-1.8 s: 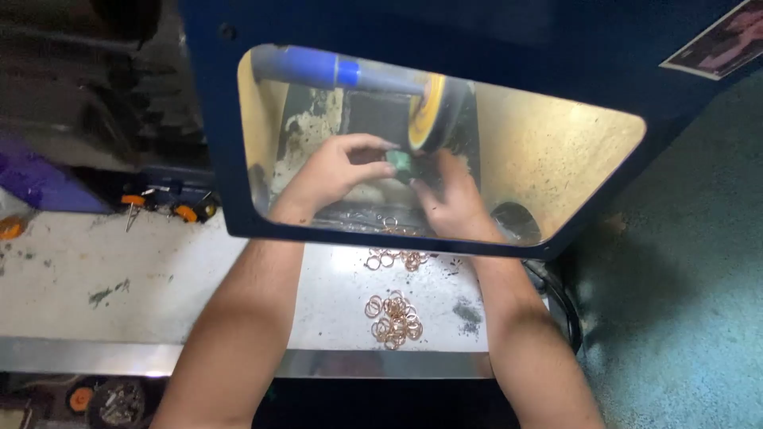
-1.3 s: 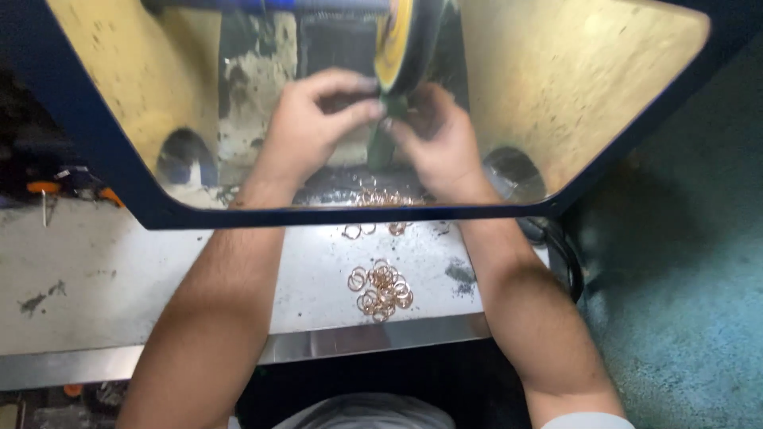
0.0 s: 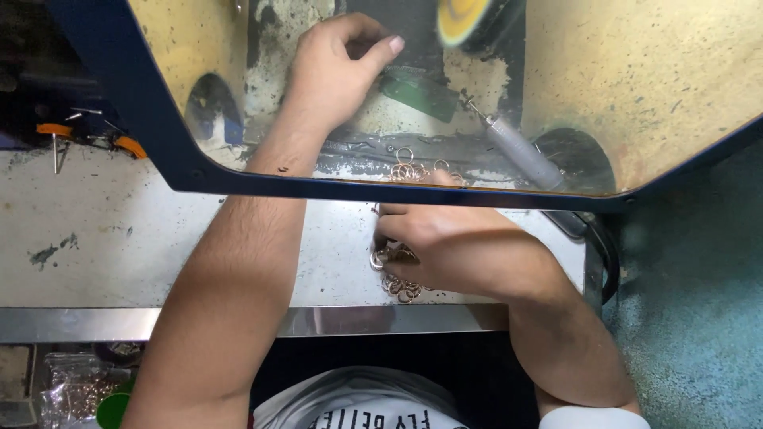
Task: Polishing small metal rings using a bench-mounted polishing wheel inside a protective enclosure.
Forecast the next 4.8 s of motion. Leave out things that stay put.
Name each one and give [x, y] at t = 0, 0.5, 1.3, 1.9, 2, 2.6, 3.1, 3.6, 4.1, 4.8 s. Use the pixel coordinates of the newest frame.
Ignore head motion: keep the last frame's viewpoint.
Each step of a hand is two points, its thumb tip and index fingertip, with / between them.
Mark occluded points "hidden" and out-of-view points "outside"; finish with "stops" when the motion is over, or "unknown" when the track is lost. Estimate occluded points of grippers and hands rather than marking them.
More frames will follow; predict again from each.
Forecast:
small shiny metal ring: [379, 257] [458, 71] [438, 107] [434, 103] [437, 104] [439, 99] stops
left hand: [399, 40]/[389, 45] [418, 44]/[413, 39] [432, 110]/[433, 90] [430, 115]/[431, 95] [430, 110]/[431, 92] [435, 108]/[436, 92] [432, 105]/[435, 87] stops
right hand: [389, 264]/[386, 255] [459, 89]/[466, 59] [434, 119]/[460, 92] [442, 96]/[442, 90] [445, 97]/[444, 90] [448, 95]/[452, 85] [449, 91]/[452, 86] [441, 92]/[449, 81] [448, 87]/[454, 83] [443, 87]/[454, 84]

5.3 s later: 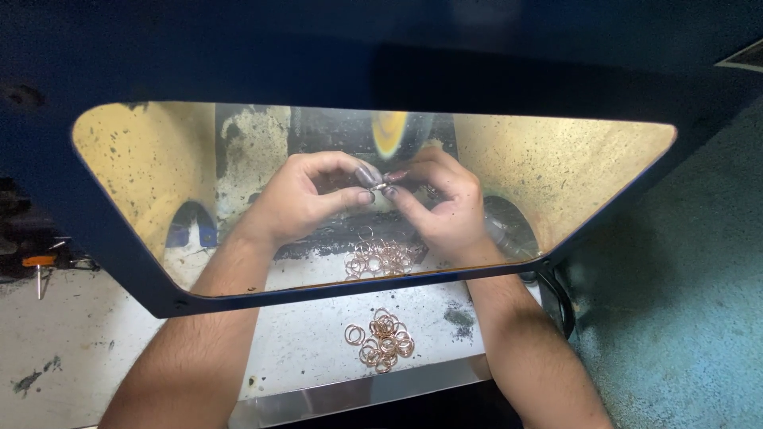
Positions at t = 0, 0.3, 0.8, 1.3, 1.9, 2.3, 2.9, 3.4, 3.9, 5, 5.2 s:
small shiny metal ring: [380, 187] [379, 189] [387, 165] [386, 167] [376, 163] [378, 160] [376, 157] [385, 188] [381, 181] [385, 160] [379, 156]
left hand: [378, 196]/[380, 181] [377, 195]/[380, 181] [384, 166]/[384, 160] [386, 168]/[387, 169] [378, 163]/[380, 163] [379, 165]/[381, 164] [378, 166]/[375, 159] [386, 196]/[383, 185] [383, 190]/[378, 170] [386, 165]/[391, 160] [382, 163]/[387, 160]
right hand: [388, 183]/[392, 177] [385, 186]/[390, 178] [384, 175]/[383, 169] [381, 172]/[382, 168] [378, 170]/[377, 174] [378, 171]/[377, 171] [378, 165]/[372, 170] [386, 204]/[378, 198] [380, 185]/[385, 183] [388, 162]/[384, 165] [387, 163]/[383, 167]

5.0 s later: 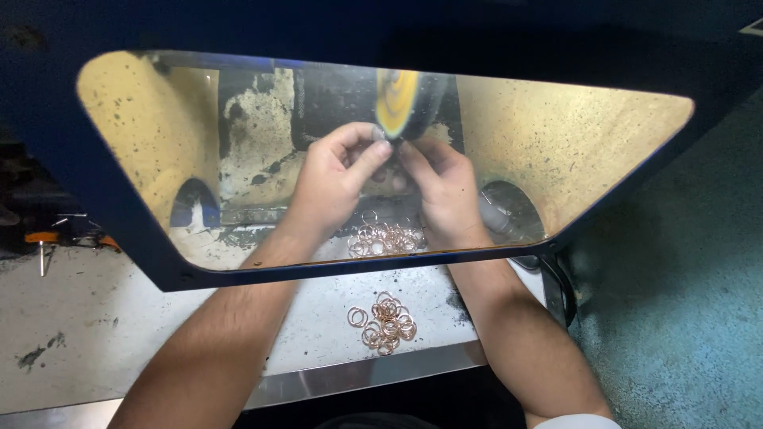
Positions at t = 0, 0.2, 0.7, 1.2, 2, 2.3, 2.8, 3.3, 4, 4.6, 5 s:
small shiny metal ring: [392, 141] [387, 136] [389, 137] [390, 139] [393, 167] [394, 161] [390, 142] [400, 153] [390, 143] [413, 165] [408, 158]
left hand: [394, 144]/[398, 140] [389, 142]/[394, 140] [388, 143]/[399, 145] [388, 143]/[388, 145] [390, 171]/[395, 177] [393, 167]/[397, 165] [388, 141]/[388, 136] [395, 151]/[396, 149] [389, 140]/[387, 143] [408, 167]/[408, 163] [403, 158]/[403, 157]
right hand: [395, 142]/[391, 146] [394, 144]/[390, 148] [398, 146]/[398, 150] [395, 143]/[390, 147] [395, 177]/[396, 169] [402, 169]/[402, 161] [394, 144]/[385, 152] [403, 154]/[398, 156] [392, 141]/[383, 148] [413, 163]/[411, 161] [407, 166]/[404, 155]

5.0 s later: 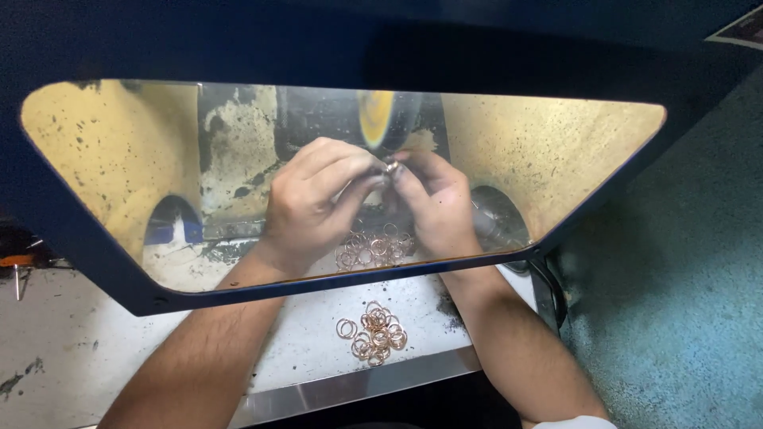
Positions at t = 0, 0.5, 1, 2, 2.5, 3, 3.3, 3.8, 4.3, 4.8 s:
small shiny metal ring: [390, 168] [379, 156] [386, 174] [381, 171] [378, 152] [372, 146] [390, 180] [390, 190] [383, 178] [379, 160]
left hand: [384, 169]/[383, 169] [374, 157]/[375, 154] [380, 171]/[379, 168] [376, 166]/[375, 166] [372, 149]/[369, 151] [367, 147]/[364, 150] [383, 179]/[377, 182] [380, 187]/[379, 187] [370, 168]/[374, 166] [372, 163]/[374, 163]
right hand: [390, 176]/[387, 165] [383, 157]/[373, 162] [391, 176]/[391, 167] [387, 172]/[388, 167] [379, 154]/[371, 153] [379, 151]/[372, 153] [393, 182]/[387, 172] [391, 189]/[388, 181] [380, 187]/[384, 181] [377, 165]/[379, 154]

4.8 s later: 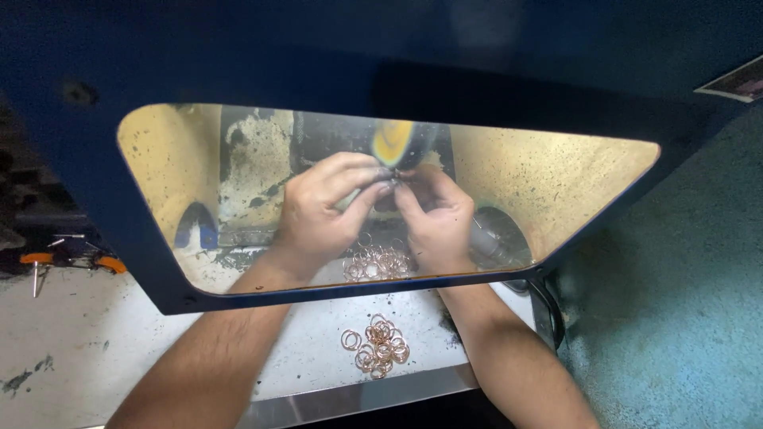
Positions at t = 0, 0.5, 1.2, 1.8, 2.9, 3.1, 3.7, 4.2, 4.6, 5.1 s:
small shiny metal ring: [395, 176] [395, 175] [408, 193] [395, 182] [390, 171] [381, 161] [386, 165] [388, 167] [389, 171] [381, 160]
left hand: [390, 178]/[392, 178] [388, 177]/[390, 179] [400, 201]/[404, 205] [393, 189]/[391, 190] [390, 172]/[393, 178] [384, 166]/[389, 174] [385, 168]/[391, 169] [385, 172]/[386, 172] [393, 178]/[391, 173] [383, 163]/[388, 175]
right hand: [390, 181]/[393, 171] [390, 182]/[389, 171] [407, 192]/[413, 200] [398, 186]/[388, 177] [385, 179]/[381, 169] [384, 168]/[379, 166] [386, 169]/[379, 166] [392, 175]/[387, 167] [394, 174]/[392, 167] [385, 165]/[374, 166]

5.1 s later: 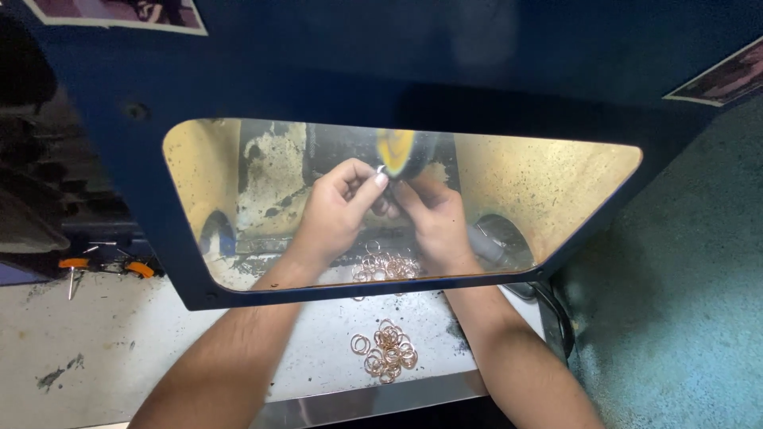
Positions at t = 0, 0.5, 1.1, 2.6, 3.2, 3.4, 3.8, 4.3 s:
small shiny metal ring: [385, 173] [392, 188] [395, 181] [395, 180] [396, 183] [398, 179] [399, 187] [393, 182]
left hand: [387, 175]/[392, 187] [394, 197]/[389, 176] [393, 182]/[397, 179] [395, 184]/[396, 183] [392, 184]/[393, 184] [394, 179]/[398, 180] [396, 193]/[392, 188] [393, 188]/[388, 184]
right hand: [388, 177]/[379, 178] [391, 191]/[394, 189] [396, 179]/[391, 177] [394, 181]/[391, 182] [392, 185]/[390, 179] [396, 182]/[391, 182] [406, 185]/[400, 182] [393, 186]/[388, 190]

